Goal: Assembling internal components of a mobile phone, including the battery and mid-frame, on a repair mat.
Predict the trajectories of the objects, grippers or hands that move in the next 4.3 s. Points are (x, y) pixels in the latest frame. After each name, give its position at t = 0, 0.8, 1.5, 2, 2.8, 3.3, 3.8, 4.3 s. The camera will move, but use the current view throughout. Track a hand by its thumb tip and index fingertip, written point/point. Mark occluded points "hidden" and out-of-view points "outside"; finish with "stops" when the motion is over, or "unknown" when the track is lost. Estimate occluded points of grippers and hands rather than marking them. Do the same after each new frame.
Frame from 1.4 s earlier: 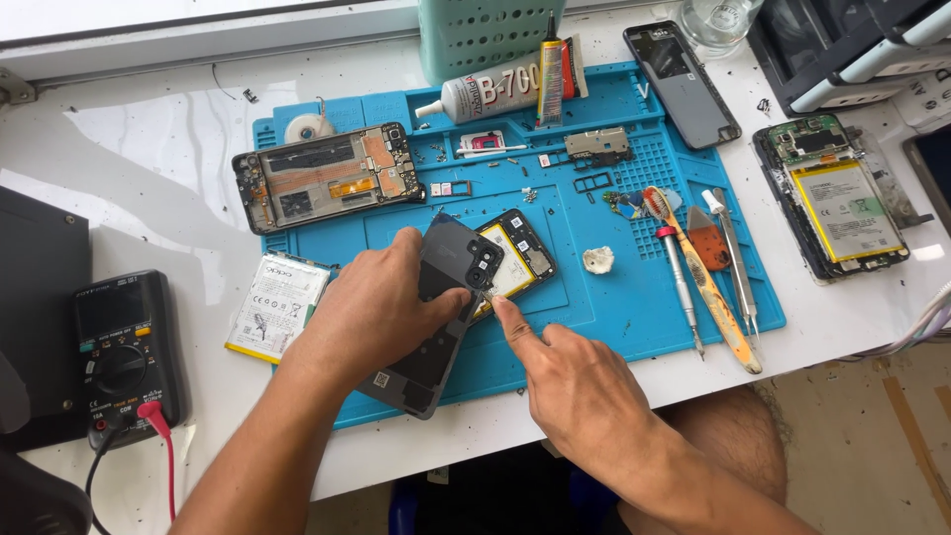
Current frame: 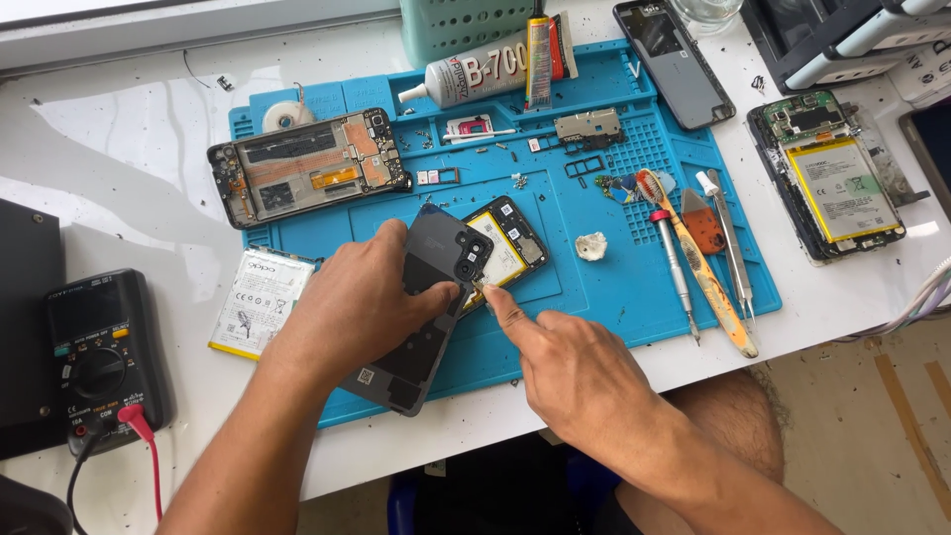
dark gray phone back cover: (418, 311) (415, 315) (416, 315) (418, 316) (401, 343) (402, 351) stops
thin metal pry tool: (481, 287) (484, 283) (481, 287) (480, 280) (476, 298) (472, 316) (470, 312) (468, 294)
left hand: (450, 289)/(400, 272) (451, 294)/(395, 281) (452, 293)/(399, 276) (451, 292)/(400, 274) (452, 286)/(383, 300) (448, 287)/(379, 304) (447, 288)/(380, 304) (433, 283)/(384, 290)
right hand: (535, 348)/(494, 285) (534, 346)/(497, 284) (532, 348)/(494, 286) (527, 343)/(494, 278) (530, 357)/(491, 298) (534, 381)/(487, 315) (532, 376)/(485, 309) (455, 302)/(460, 305)

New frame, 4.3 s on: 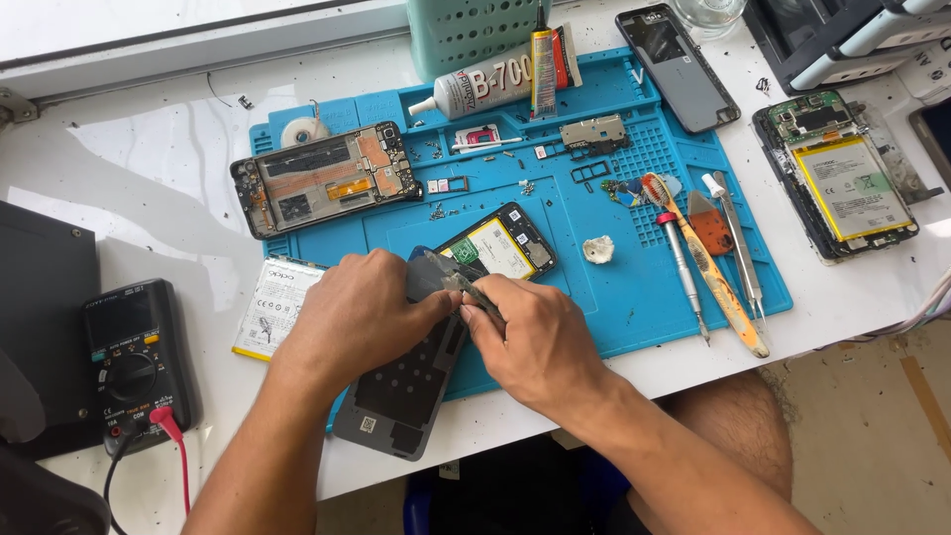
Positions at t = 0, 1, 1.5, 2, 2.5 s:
thin metal pry tool: (478, 299) (627, 390) (490, 325) (487, 318) (483, 311)
left hand: (444, 288)/(397, 296) (457, 296)/(390, 315) stops
right hand: (465, 307)/(471, 310) (607, 412)/(584, 397) (537, 375)/(503, 322) (559, 378)/(505, 319) (554, 379)/(501, 312)

